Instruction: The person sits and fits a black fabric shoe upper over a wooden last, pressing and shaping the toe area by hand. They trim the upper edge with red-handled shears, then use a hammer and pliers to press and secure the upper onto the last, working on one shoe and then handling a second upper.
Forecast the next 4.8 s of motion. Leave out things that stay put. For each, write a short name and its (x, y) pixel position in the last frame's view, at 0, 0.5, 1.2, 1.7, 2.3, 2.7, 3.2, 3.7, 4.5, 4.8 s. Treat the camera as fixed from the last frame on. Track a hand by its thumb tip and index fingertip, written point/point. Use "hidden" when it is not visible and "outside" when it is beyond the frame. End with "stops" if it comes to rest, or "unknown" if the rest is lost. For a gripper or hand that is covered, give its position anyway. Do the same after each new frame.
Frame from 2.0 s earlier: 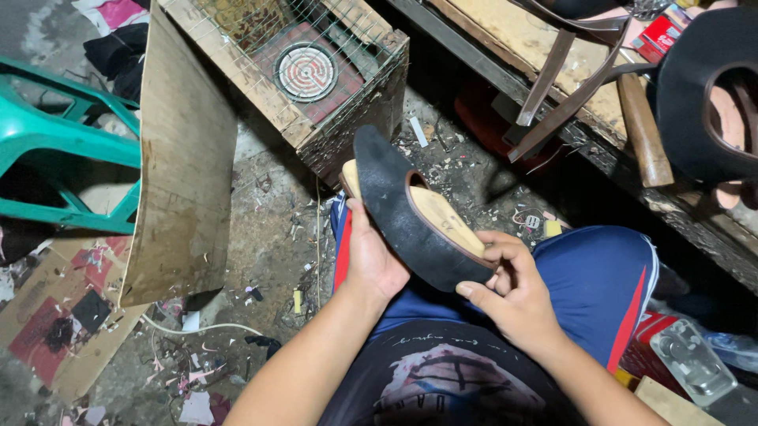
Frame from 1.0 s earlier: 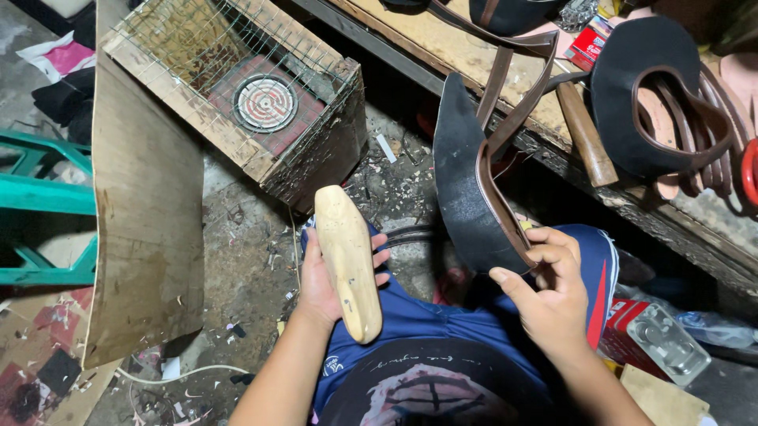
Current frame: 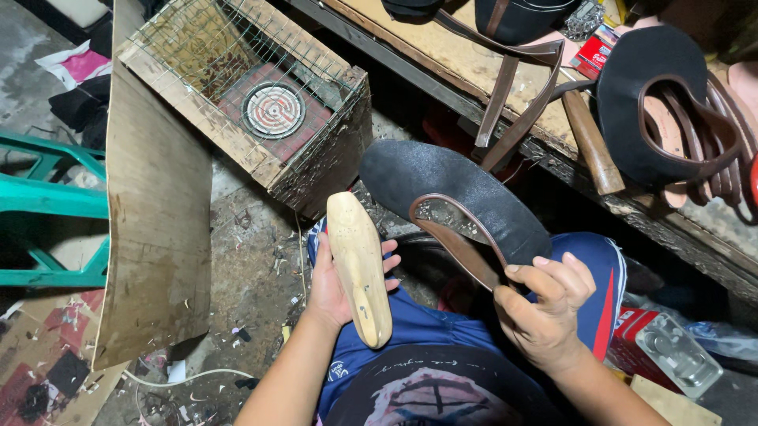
black shoe upper with brown trim: (459, 207) (448, 218) outside outside outside stops
black shoe upper with brown trim: (661, 106) (661, 106) (661, 106) (661, 106) (679, 100) (647, 89) (666, 92) (519, 145) (497, 170) (490, 175)
left hand: (319, 234)/(376, 230) (320, 234)/(374, 229) (322, 231)/(379, 229) (325, 232)/(380, 232) (332, 231)/(387, 233) stops
right hand: (495, 296)/(496, 296) (498, 296)/(506, 302) (741, 242)/outside outside (669, 184)/(708, 164) (626, 215)/(647, 205) (647, 201)/(665, 189) (560, 239)/(567, 218) (515, 263)/(518, 250) (510, 266)/(514, 254)

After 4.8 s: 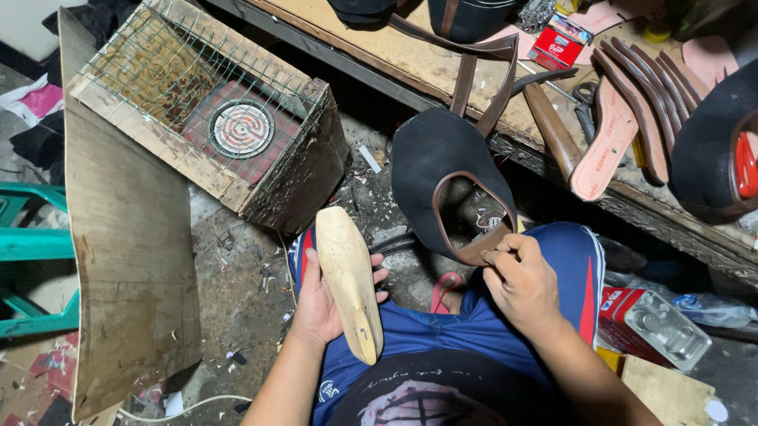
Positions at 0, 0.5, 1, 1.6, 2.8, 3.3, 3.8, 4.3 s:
wooden shoe last: (347, 282) (348, 282) (326, 293) (326, 307) (335, 342) stops
black shoe upper with brown trim: (717, 148) (717, 148) (717, 148) (717, 148) (752, 129) (587, 129) (424, 216) (426, 210)
black shoe upper with brown trim: (450, 185) (441, 193) (426, 208) (400, 212) (380, 292) (370, 256) (359, 264) (357, 259)
right hand: (486, 269)/(489, 257) (480, 273)/(481, 263) (471, 283)/(472, 269) (444, 290)/(440, 274) (707, 214)/(732, 206) (572, 257)/(578, 246) (498, 298)/(494, 285) (498, 294)/(494, 280)

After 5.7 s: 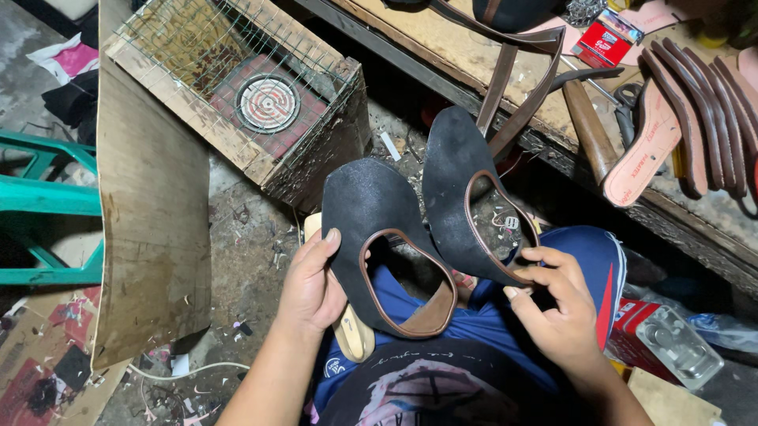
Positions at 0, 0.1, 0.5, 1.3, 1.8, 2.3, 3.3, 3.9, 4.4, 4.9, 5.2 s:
black shoe upper with brown trim: (474, 199) (473, 199) (496, 183) (515, 185) (497, 195) (510, 201) (473, 239) (462, 247) (462, 242) (480, 192) (483, 193)
black shoe upper with brown trim: (385, 246) (384, 246) (379, 247) (384, 244) (376, 224) (361, 278) (308, 307) (321, 308) (333, 293) (382, 286) (385, 287)
left hand: (334, 234)/(353, 224) (334, 234)/(352, 224) (331, 235)/(349, 224) (333, 233)/(352, 221) (335, 224)/(359, 207) (309, 225)/(325, 233) (327, 238)/(355, 243) (345, 241)/(368, 256) (341, 236)/(359, 244) (317, 231)/(335, 227) (320, 233)/(340, 226)
right hand: (510, 291)/(519, 273) (509, 291)/(518, 273) (512, 286)/(512, 271) (538, 279)/(535, 260) (531, 278)/(539, 260) (564, 273)/(549, 265) (532, 269)/(523, 303) (529, 263)/(517, 303) (537, 268)/(514, 298) (490, 286)/(503, 273) (493, 285)/(505, 272)

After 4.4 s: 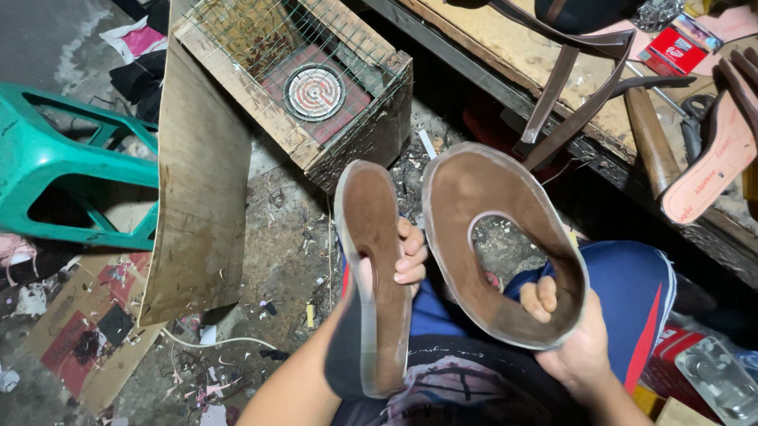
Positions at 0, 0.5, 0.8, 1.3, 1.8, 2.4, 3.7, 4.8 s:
black shoe upper with brown trim: (503, 243) (532, 192) (535, 193) (546, 189) (703, 132) outside outside outside
black shoe upper with brown trim: (371, 278) (419, 278) (422, 279) (412, 223) (419, 233) (425, 240) (432, 232) (467, 246)
left hand: (383, 224)/(400, 233) (361, 217)/(378, 215) (363, 219)/(383, 214) (362, 216)/(374, 209) (372, 224)/(383, 218) (373, 225)/(389, 213) (385, 233)/(401, 215) (474, 290)/(483, 270)
right hand: (582, 277)/(553, 305) (529, 290)/(546, 277) (532, 289)/(547, 277) (540, 290)/(559, 277) (656, 266)/(676, 258) (731, 255)/(749, 248) (750, 283)/(752, 260) (495, 290)/(495, 280)

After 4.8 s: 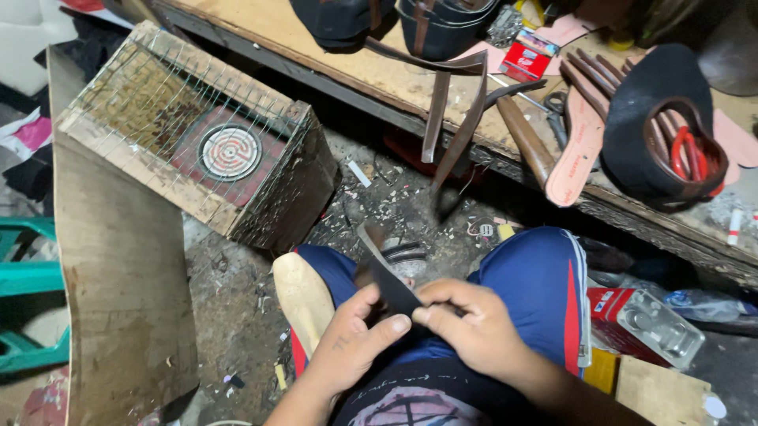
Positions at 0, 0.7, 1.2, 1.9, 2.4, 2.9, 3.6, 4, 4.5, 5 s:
black shoe upper with brown trim: (661, 128) (665, 124) (692, 103) (698, 104) (664, 67) (588, 92) stops
black shoe upper with brown trim: (386, 278) (366, 302) (362, 303) (357, 290) (370, 278) (367, 274) (357, 255) (390, 262) (391, 265) (394, 268)
red-handled shears: (686, 147) (686, 147) (686, 147) hidden hidden (695, 133) (613, 217) (452, 283) (440, 287) (442, 286)
left hand: (400, 320)/(405, 297) (361, 302)/(377, 294) (356, 302)/(373, 299) (359, 301)/(369, 293) (379, 287)/(380, 301) (369, 286)/(382, 290) (360, 252)/(359, 271) (397, 275)/(412, 286) (400, 278)/(413, 293) (402, 279)/(414, 296)
right hand: (422, 313)/(419, 303) (654, 198)/(677, 191) (663, 207)/(678, 203) (705, 183)/(723, 168) (647, 155)/(645, 153) (672, 151)/(710, 147) (613, 229)/(595, 233) (453, 306)/(440, 286) (442, 307)/(430, 293) (445, 306)/(435, 297)

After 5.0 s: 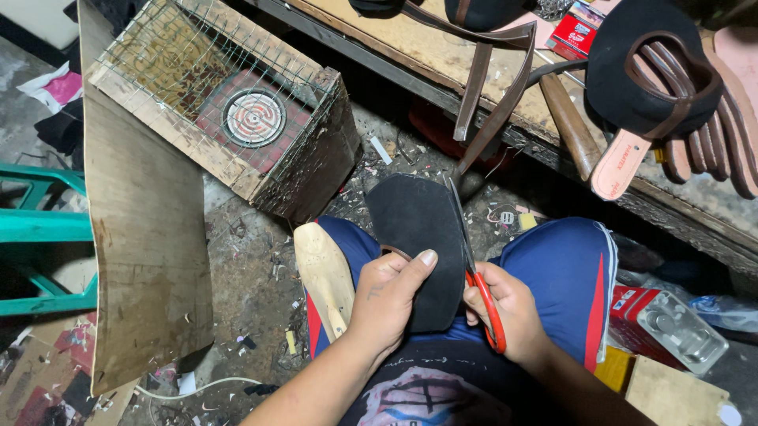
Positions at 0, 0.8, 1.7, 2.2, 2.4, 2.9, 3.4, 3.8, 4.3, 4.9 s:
black shoe upper with brown trim: (419, 245) (431, 252) (433, 250) (428, 252) (427, 252) (429, 252) (421, 251) (417, 250) (404, 236) (406, 231)
red-handled shears: (471, 267) (481, 260) (501, 269) (492, 270) (491, 270) (492, 270) (488, 269) (495, 275) (510, 273) (523, 270)
left hand: (427, 257)/(438, 275) (436, 266)/(446, 277) (427, 254)/(431, 270) (419, 254)/(430, 272) (418, 254)/(430, 272) (414, 249)/(426, 265) (412, 245)/(404, 267) (405, 242)/(405, 255) (422, 266)/(415, 239) (432, 273)/(425, 242)
right hand: (467, 289)/(455, 279) (476, 281)/(468, 271) (495, 298)/(486, 284) (486, 301)/(478, 280) (486, 297)/(476, 277) (491, 295)/(478, 282) (484, 297)/(475, 278) (493, 306)/(483, 284) (502, 304)/(494, 279) (512, 303)/(513, 265)

